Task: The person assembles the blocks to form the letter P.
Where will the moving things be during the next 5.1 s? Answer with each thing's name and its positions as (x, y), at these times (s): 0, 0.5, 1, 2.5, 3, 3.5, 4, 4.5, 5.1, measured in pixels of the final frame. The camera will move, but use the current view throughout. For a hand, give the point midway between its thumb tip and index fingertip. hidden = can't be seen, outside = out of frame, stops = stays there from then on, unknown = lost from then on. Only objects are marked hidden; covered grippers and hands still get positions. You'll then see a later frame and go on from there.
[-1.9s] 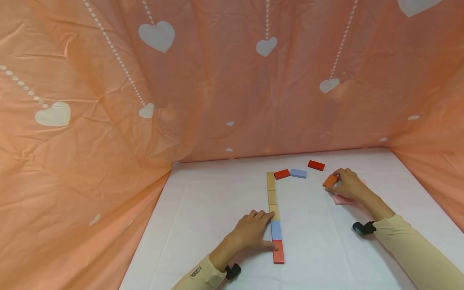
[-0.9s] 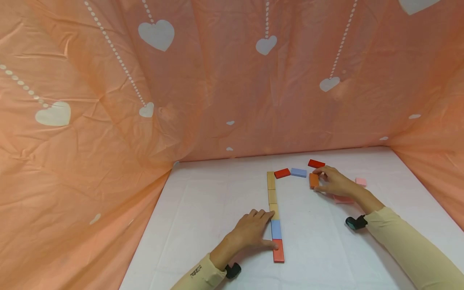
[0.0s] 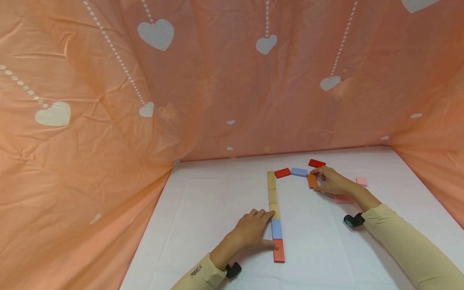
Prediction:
small pink square block: (362, 181) (362, 181) (362, 181) (362, 181) (358, 181) (347, 178) (332, 179) (318, 183) (300, 191)
right hand: (310, 182) (309, 182) (309, 182) (357, 181) (356, 182) (343, 181) (328, 182) (314, 186) (296, 193)

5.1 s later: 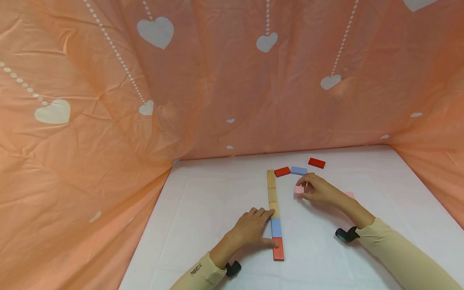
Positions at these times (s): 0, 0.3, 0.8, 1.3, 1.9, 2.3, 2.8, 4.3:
small pink square block: (299, 190) (292, 193) (285, 196) (282, 197) stops
right hand: (296, 192) (288, 195) (281, 199) (278, 200) (277, 201) (277, 201) (282, 199) (337, 197)

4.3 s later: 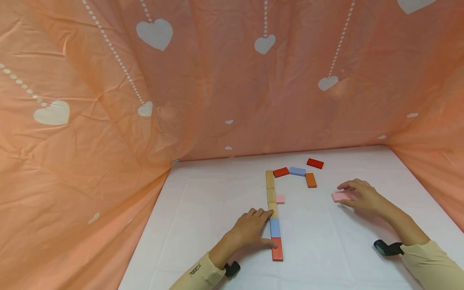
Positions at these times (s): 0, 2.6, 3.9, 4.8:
long pink rectangular block: (342, 197) (299, 197) (293, 197) (293, 198)
right hand: (336, 197) (297, 198) (290, 199) (301, 183)

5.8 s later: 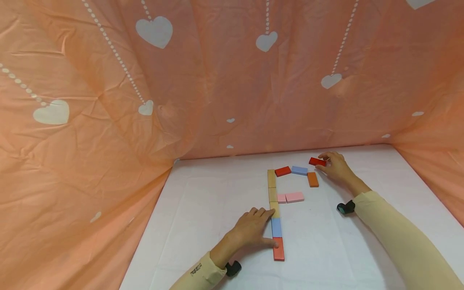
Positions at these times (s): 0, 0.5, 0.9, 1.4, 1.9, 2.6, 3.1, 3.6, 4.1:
red rectangular block: (318, 162) (318, 162) (318, 162) (321, 164) (318, 170) (315, 182) (313, 189) (311, 192) hidden
right hand: (315, 163) (315, 163) (316, 164) (318, 166) (315, 172) (311, 183) (309, 191) (308, 194) unknown

